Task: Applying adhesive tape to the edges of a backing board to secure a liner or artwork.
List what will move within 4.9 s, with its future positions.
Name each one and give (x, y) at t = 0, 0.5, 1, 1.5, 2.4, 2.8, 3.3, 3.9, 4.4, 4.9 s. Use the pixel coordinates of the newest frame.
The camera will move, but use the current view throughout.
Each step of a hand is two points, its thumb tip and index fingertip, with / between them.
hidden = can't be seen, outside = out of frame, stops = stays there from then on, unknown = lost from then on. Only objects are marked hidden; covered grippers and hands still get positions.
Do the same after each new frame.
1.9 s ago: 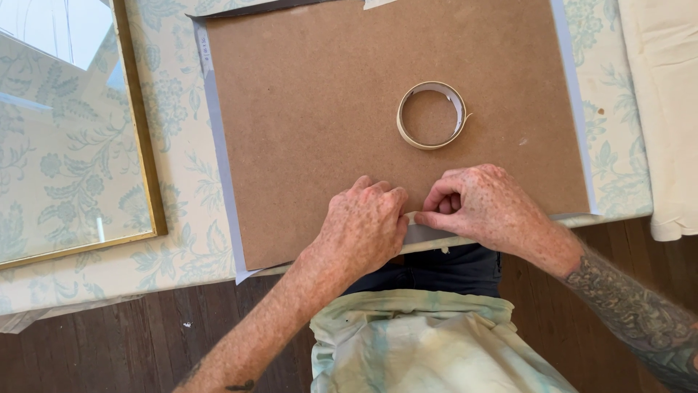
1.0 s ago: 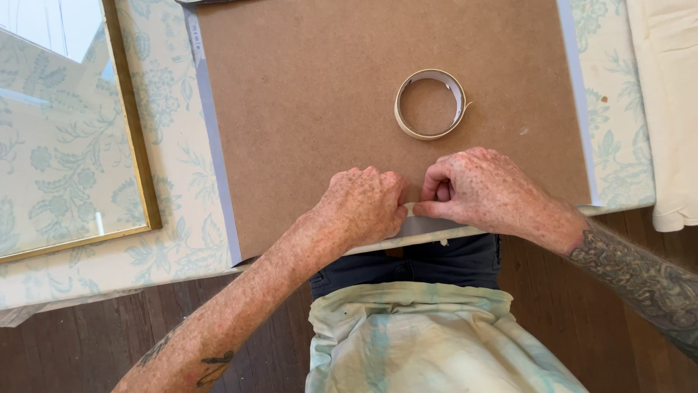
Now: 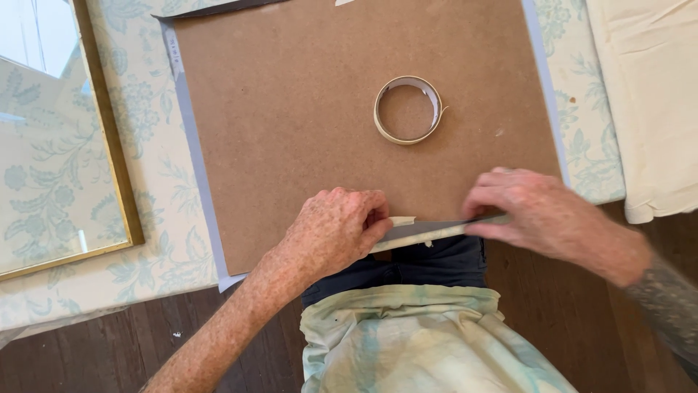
left hand: (384, 221)/(373, 227) (385, 220)/(374, 225) (386, 222)/(376, 224) (383, 218)/(374, 222) (386, 216)/(374, 222) (386, 210)/(376, 217) (388, 209)/(377, 213) (386, 216)/(359, 228) (376, 225)/(378, 204) (403, 266)/(394, 214)
right hand: (468, 235)/(473, 220) (487, 217)/(486, 214) (430, 231)/(434, 224) (434, 225)/(433, 217) (406, 215)/(407, 209) (401, 217)/(409, 204) (402, 218)/(410, 205) (407, 216)/(417, 196) (433, 197)/(427, 186) (423, 243)/(428, 191)

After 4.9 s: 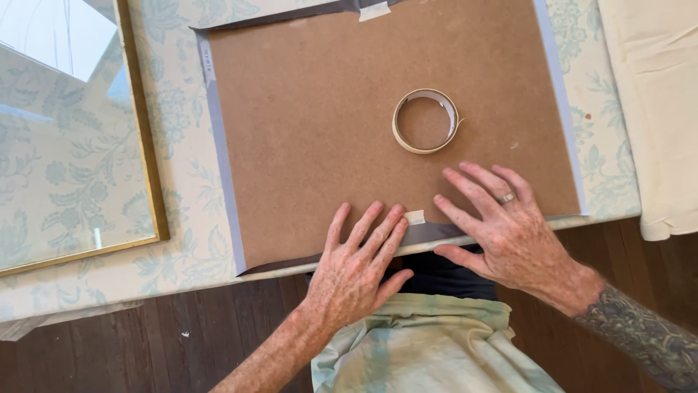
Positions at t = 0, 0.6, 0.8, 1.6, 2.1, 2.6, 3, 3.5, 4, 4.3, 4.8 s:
small piece of masking tape: (374, 11) (374, 11) (374, 11) (374, 11) (370, 2) outside (365, 6) outside outside outside outside
left hand: (412, 271)/(405, 219) (450, 309)/(450, 274) (424, 269)/(406, 231) (378, 56)/(353, 3) (356, 33)/outside (346, 9)/(354, 3) (344, 7)/(351, 7) outside (275, 19)/(281, 13) (226, 29)/(231, 31) (211, 25)/(219, 23)
right hand: (433, 249)/(439, 198) (453, 41)/(432, 11) (400, 7)/outside (385, 38)/outside (388, 24)/outside outside outside/(379, 1) outside outside outside outside

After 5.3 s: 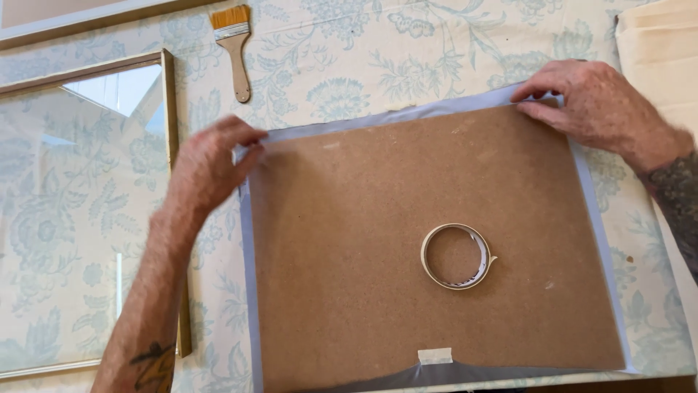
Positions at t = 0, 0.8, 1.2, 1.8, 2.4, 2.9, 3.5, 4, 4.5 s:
left hand: (261, 147)/(266, 136) (263, 151)/(258, 148) (342, 214)/(341, 177) (425, 375)/(424, 381) (427, 371)/(436, 378) (321, 225)/(328, 192) (258, 143)/(257, 143) (250, 139)/(260, 136) (381, 125)/(384, 113)
right hand: (521, 109)/(514, 101) (504, 106)/(507, 104) (460, 120)/(455, 111) (417, 119)/(416, 120) (423, 111)/(418, 119) (431, 106)/(423, 86) (466, 101)/(464, 95) (468, 108)/(465, 105) (402, 115)/(405, 112)

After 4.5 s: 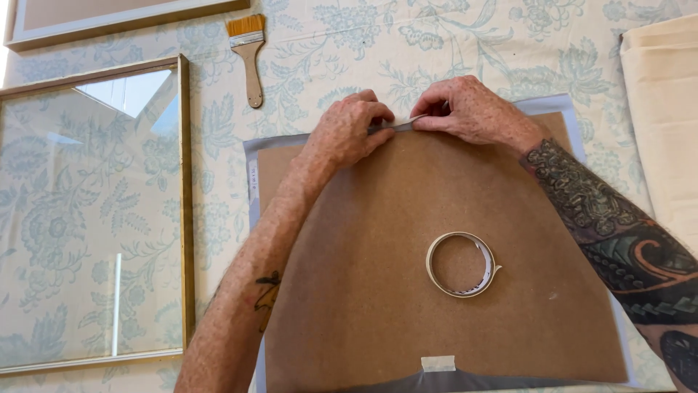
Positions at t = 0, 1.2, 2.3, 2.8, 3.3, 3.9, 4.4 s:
small piece of masking tape: (405, 122) (414, 140) (413, 145) stops
left hand: (390, 133)/(392, 122) (399, 139)/(401, 141) (404, 148)/(397, 152) (399, 158)/(396, 156) (397, 160)/(396, 159) (377, 168)/(380, 162) (376, 173)/(403, 145)
right hand: (410, 125)/(413, 121) (431, 139)/(424, 137) (433, 142)/(423, 140) (432, 147)/(423, 145) (434, 151)/(428, 150) (441, 157)/(435, 151) (449, 156)/(433, 148)

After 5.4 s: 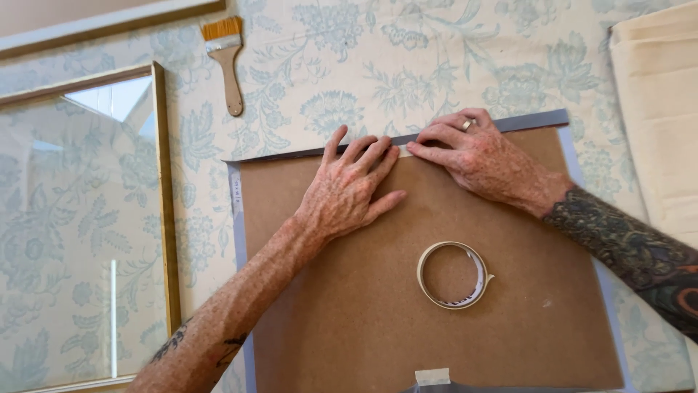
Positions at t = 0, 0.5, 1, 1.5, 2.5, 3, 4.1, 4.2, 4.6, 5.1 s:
brown backing board with grey-blue liner: (416, 266) (416, 266) (416, 266) (416, 266) (416, 266) (423, 267) (427, 241) (425, 241) (415, 238) (411, 215)
roll of masking tape: (452, 275) (452, 275) (452, 275) (452, 275) (452, 275) (454, 279) (452, 265) (447, 266) (412, 266) (395, 239)
small piece of masking tape: (432, 377) (432, 377) (432, 377) (432, 377) (432, 377) (434, 382) (373, 330) (366, 329) (310, 281) (299, 226)
small piece of masking tape: (404, 151) (402, 153) (402, 153) (402, 153) (402, 153) (402, 155) (484, 143) (487, 145) (516, 185) (523, 196)
left hand: (405, 194)/(395, 152) (398, 182)/(396, 157) outside/(427, 377) outside/(428, 367) outside/(423, 390) outside (357, 392)/(341, 335) (348, 382)/(331, 325) (302, 283)/(291, 252) (278, 215)/(276, 194)
right hand: (435, 156)/(416, 150) (440, 164)/(418, 155) outside/(455, 365) outside/(454, 375) (429, 133)/(426, 130) (420, 124)/(426, 121) (502, 123)/(512, 123) (505, 127)/(515, 124) (534, 180)/(548, 202) (544, 199)/(540, 217)

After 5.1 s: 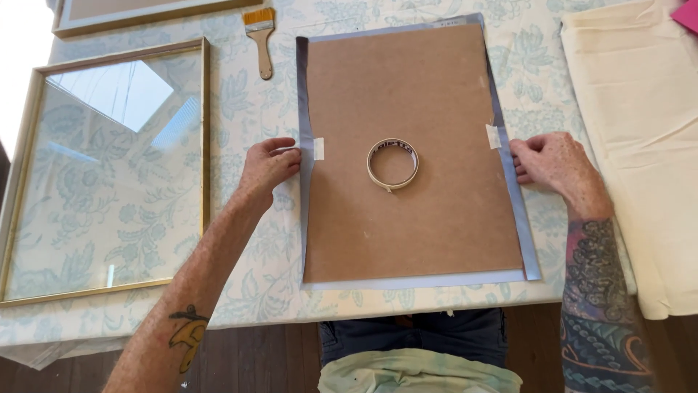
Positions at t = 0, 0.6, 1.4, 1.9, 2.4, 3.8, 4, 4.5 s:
left hand: (299, 154)/(297, 143) (309, 257)/(295, 229) (324, 282)/(309, 258) (311, 286)/(310, 267) (318, 283)/(316, 268) (301, 278)/(299, 270) (301, 278)/(298, 270) (313, 281)/(316, 269)
right hand: (511, 143)/(510, 164) (527, 187)/(525, 171) (530, 212)/(535, 189) (534, 214)/(537, 191) (529, 216)/(536, 191) (347, 285)/(336, 282) (350, 283)/(337, 282) (369, 280)/(355, 271)

